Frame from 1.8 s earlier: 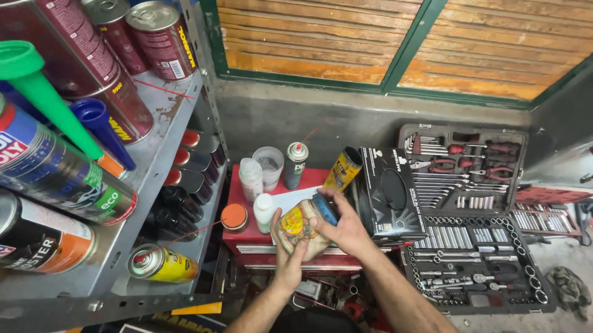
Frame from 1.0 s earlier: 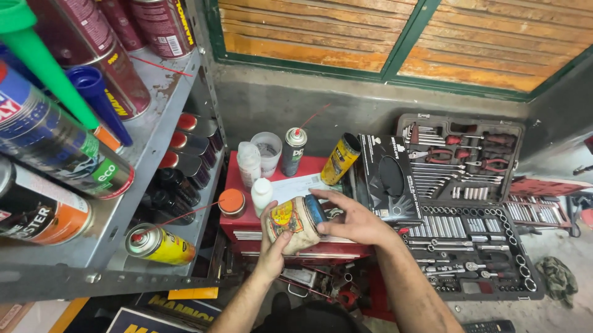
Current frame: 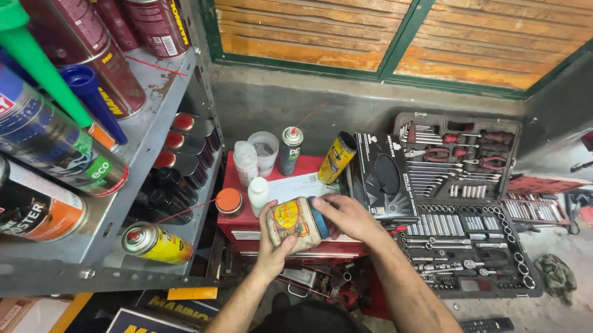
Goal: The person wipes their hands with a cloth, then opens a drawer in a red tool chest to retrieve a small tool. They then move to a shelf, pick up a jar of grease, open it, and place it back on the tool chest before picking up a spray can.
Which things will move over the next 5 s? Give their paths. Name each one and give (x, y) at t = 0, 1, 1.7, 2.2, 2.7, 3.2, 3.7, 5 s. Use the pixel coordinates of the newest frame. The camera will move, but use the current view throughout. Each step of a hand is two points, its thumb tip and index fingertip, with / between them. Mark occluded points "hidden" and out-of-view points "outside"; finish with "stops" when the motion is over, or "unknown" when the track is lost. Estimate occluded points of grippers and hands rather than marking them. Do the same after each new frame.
grease jar with blue lid: (297, 223) (296, 223) (293, 220) (291, 228) (298, 234) (293, 200) (295, 199) (290, 199)
yellow tube with black end: (337, 157) (337, 157) (337, 157) (337, 157) (337, 157) (337, 157) (328, 156) (308, 153)
left hand: (296, 236)/(276, 204) (296, 241)/(274, 200) (291, 238)/(273, 202) (291, 247)/(270, 210) (307, 261)/(280, 218) (305, 222)/(275, 191) (303, 222)/(271, 190) (320, 229)/(328, 216)
right hand: (315, 203)/(314, 210) (318, 206)/(321, 202) (315, 217)/(314, 193) (312, 217)/(311, 198) (289, 240)/(304, 211) (307, 184)/(325, 159) (330, 148)/(342, 131) (359, 220)/(393, 204)

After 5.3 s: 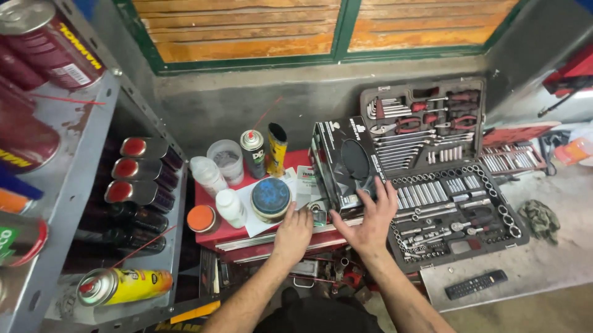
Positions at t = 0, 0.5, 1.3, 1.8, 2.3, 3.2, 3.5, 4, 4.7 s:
grease jar with blue lid: (271, 200) (271, 200) (271, 200) (271, 200) (271, 200) (281, 197) (290, 198) stops
black glove boxes: (347, 165) (361, 169) (361, 177) (370, 170) (375, 163) stops
white plastic bottle: (231, 207) (231, 207) (231, 207) (231, 207) (231, 207) (231, 207) (231, 207) (239, 194) (255, 190)
left hand: (308, 221)/(310, 211) (311, 223)/(312, 215) (332, 181)/(325, 173) (342, 184)/(333, 174) (323, 214)/(324, 210) (305, 212)/(263, 200) (308, 215)/(273, 201) (247, 191)/(230, 185) (237, 181)/(216, 174)
right hand: (331, 210)/(359, 190) (335, 212)/(363, 188) (384, 175)/(360, 180) (410, 175)/(387, 171) (412, 200)/(397, 202) (327, 250)/(325, 250) (315, 242)/(315, 243) (287, 242)/(288, 243) (281, 245)/(283, 246)

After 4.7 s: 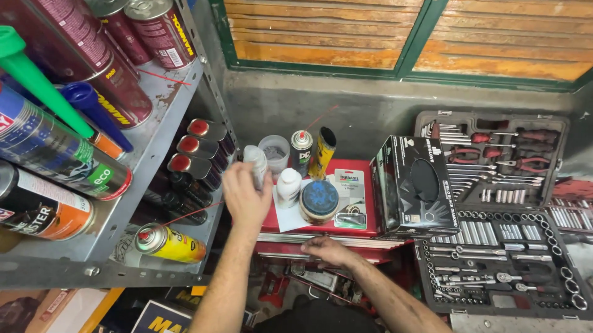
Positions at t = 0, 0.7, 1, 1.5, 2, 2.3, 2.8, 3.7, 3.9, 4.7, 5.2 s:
grease jar with blue lid: (319, 202) (319, 202) (319, 202) (319, 202) (319, 202) (319, 202) (314, 201) (340, 196) stops
white plastic bottle: (288, 187) (288, 187) (288, 187) (288, 187) (288, 187) (288, 187) (288, 187) (284, 186) (284, 184) (322, 152) (359, 161)
white and red can with clear cap: (256, 165) (241, 166) stops
small jar with orange lid: (242, 208) (242, 208) (242, 208) (243, 201) (253, 201) (251, 210) stops
yellow spray can: (171, 243) (171, 243) (171, 243) (171, 243) (171, 243) (170, 237) (181, 240) (306, 216) (308, 208) (304, 214) (309, 209)
left hand: (272, 174)/(255, 164) (253, 171)/(232, 146) (250, 161)/(231, 137) (254, 211)/(230, 188) (262, 221)/(243, 203) (183, 241)/(145, 225) (192, 249)/(162, 226) (310, 234)/(304, 192) (292, 188)/(284, 169) (321, 147)/(318, 124) (359, 154)/(358, 145)
right hand: (301, 247)/(303, 249) (301, 249)/(307, 247) (303, 250)/(306, 247) (293, 252)/(298, 248) (290, 256)/(295, 252) (277, 261)/(279, 256) (301, 218)/(317, 200) (294, 239)/(311, 203) (296, 227)/(311, 201) (294, 225)/(310, 199) (297, 223)/(319, 197)

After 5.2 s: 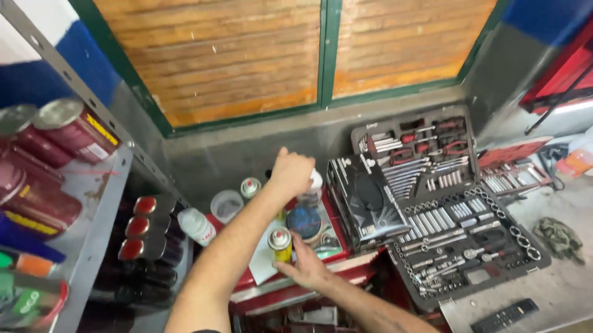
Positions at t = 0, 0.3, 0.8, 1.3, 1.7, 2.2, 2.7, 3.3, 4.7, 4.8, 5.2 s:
yellow spray can: (282, 246) (282, 243) (281, 244) (283, 238) (265, 235) stops
dark spray can with red straw: (252, 191) (252, 191) (252, 191) (248, 221) (236, 249) stops
left hand: (310, 180)/(307, 172) (316, 180)/(313, 173) (275, 172)/(267, 155) (254, 218)/(244, 195) (240, 248)/(238, 223) (242, 250)/(240, 222) (224, 272)/(210, 256) (222, 262)/(190, 246) (231, 266)/(212, 247) (231, 267)/(211, 247) (228, 272)/(208, 251)
right hand: (272, 264)/(286, 231) (271, 261)/(285, 229) (270, 258)/(283, 228) (275, 257)/(284, 228) (261, 251)/(270, 221) (265, 252)/(272, 221) (265, 262)/(274, 224) (273, 278)/(283, 236) (297, 244)/(303, 217) (295, 242)/(301, 212) (294, 247)/(296, 216)

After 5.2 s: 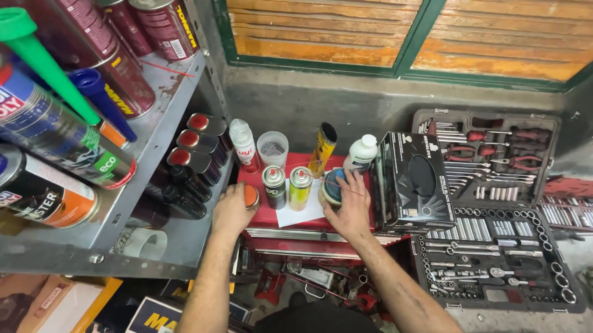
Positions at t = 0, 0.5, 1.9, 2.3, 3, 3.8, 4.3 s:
grease jar with blue lid: (335, 189) (338, 188) (322, 165) stops
small jar with orange lid: (249, 196) (248, 196) (248, 196) (248, 196) (248, 196) (270, 192) (280, 190)
yellow spray can: (300, 188) (300, 188) (300, 188) (300, 188) (306, 184) (353, 189) (356, 188)
dark spray can with red straw: (274, 187) (274, 187) (274, 187) (274, 187) (279, 186) (330, 187) (330, 187)
left hand: (255, 209)/(242, 185) (268, 158)/(261, 137) (291, 141)/(290, 112) (250, 209)/(238, 190) (290, 197)/(269, 175) (282, 198)/(264, 179) (287, 205)/(270, 180)
right hand: (324, 206)/(336, 178) (322, 205)/(355, 177) (318, 198)/(345, 171) (323, 226)/(336, 208) (299, 201)/(317, 176) (339, 210)/(367, 184) (323, 241)/(329, 228)

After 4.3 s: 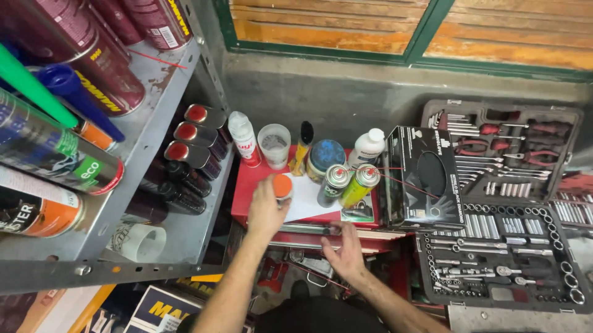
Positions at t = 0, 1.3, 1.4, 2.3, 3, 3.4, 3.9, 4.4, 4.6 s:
yellow tube with black end: (302, 148) (302, 148) (302, 148) (235, 176) (237, 163) (242, 162) (248, 165) stops
small jar with orange lid: (281, 188) (251, 177) (254, 177) (256, 175) (265, 178) stops
left hand: (289, 201)/(271, 176) (263, 186)/(240, 171) (264, 187)/(240, 170) (243, 190)/(233, 198) (246, 179)/(234, 178) (250, 187)/(233, 181) (260, 220)/(250, 208) (245, 276)/(248, 270) (196, 296)/(196, 285)
right hand: (325, 239)/(331, 226) (302, 246)/(305, 235) (304, 247)/(306, 236) (284, 220)/(288, 202) (257, 193)/(275, 171) (264, 204)/(280, 174) (257, 207)/(264, 195) (229, 295)/(227, 290) (265, 218)/(261, 217)

